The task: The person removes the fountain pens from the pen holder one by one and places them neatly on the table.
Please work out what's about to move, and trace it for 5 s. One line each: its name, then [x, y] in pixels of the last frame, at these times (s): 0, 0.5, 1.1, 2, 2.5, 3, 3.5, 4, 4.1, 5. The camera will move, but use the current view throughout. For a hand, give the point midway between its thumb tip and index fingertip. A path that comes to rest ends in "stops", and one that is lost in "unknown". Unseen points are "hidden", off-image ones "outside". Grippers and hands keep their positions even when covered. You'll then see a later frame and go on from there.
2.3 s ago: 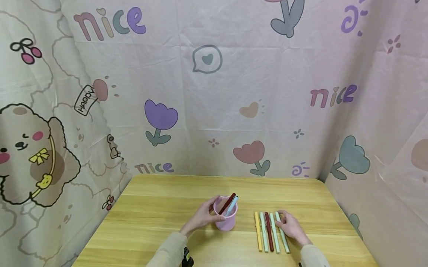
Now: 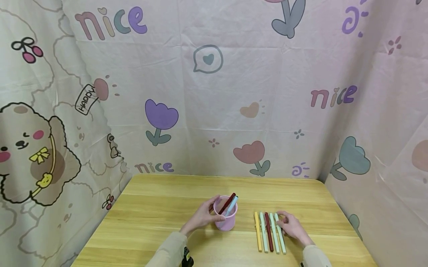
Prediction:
right hand: [274, 221] [274, 221] [275, 220] [271, 214] [257, 210] [241, 207] [233, 205] stops

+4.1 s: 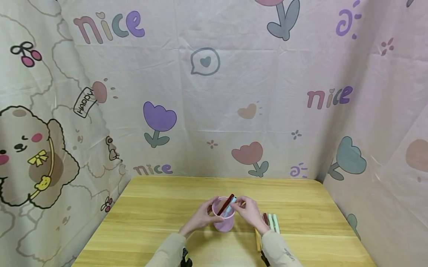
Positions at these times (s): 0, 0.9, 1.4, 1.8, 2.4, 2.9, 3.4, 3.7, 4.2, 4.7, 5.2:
light blue fountain pen: [229, 209] [229, 209] [230, 209] [232, 209] [237, 207] [244, 203] [253, 201] [258, 200] [270, 204] [278, 212] [282, 217]
right hand: [229, 207] [230, 208] [231, 207] [234, 205] [241, 202] [249, 200] [260, 197] [266, 196] [274, 195] [275, 196] [277, 202]

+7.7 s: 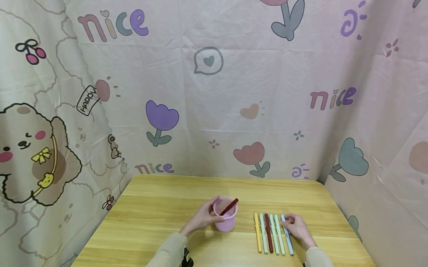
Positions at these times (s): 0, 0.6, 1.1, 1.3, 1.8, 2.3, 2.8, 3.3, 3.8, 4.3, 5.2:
right hand: [280, 222] [282, 224] [281, 223] [281, 224] [281, 224] [280, 224] [281, 224] [280, 224] [281, 224] [281, 223] [271, 210]

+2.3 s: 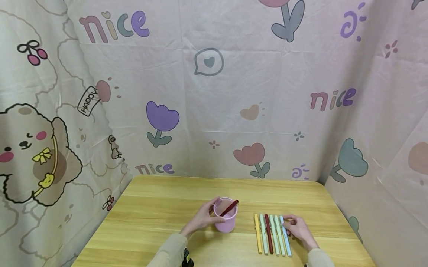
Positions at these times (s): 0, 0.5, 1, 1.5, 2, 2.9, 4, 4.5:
right hand: [281, 225] [281, 225] [281, 225] [281, 225] [282, 223] [272, 210] [242, 207] [234, 204]

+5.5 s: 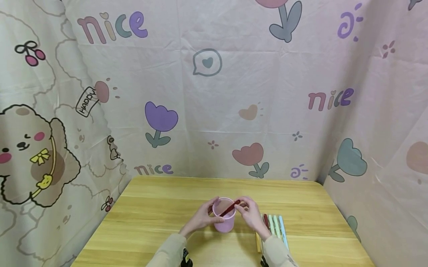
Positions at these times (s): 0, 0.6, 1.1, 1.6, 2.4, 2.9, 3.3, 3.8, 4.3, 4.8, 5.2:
dark red fountain pen: [229, 209] [234, 203] [243, 201] [251, 199] [262, 202] [268, 199] [274, 201] [284, 207] [290, 218] [294, 223] [293, 227]
right hand: [230, 206] [237, 201] [248, 196] [258, 193] [265, 195] [268, 195] [274, 195] [281, 197] [284, 206] [288, 211] [286, 216]

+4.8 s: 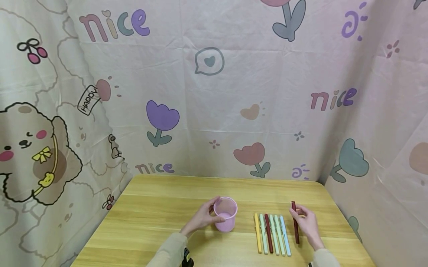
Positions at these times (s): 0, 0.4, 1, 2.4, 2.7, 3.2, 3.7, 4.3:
dark red fountain pen: [296, 222] [295, 227] [294, 232] [292, 235] stops
right hand: [289, 211] [287, 216] [287, 221] stops

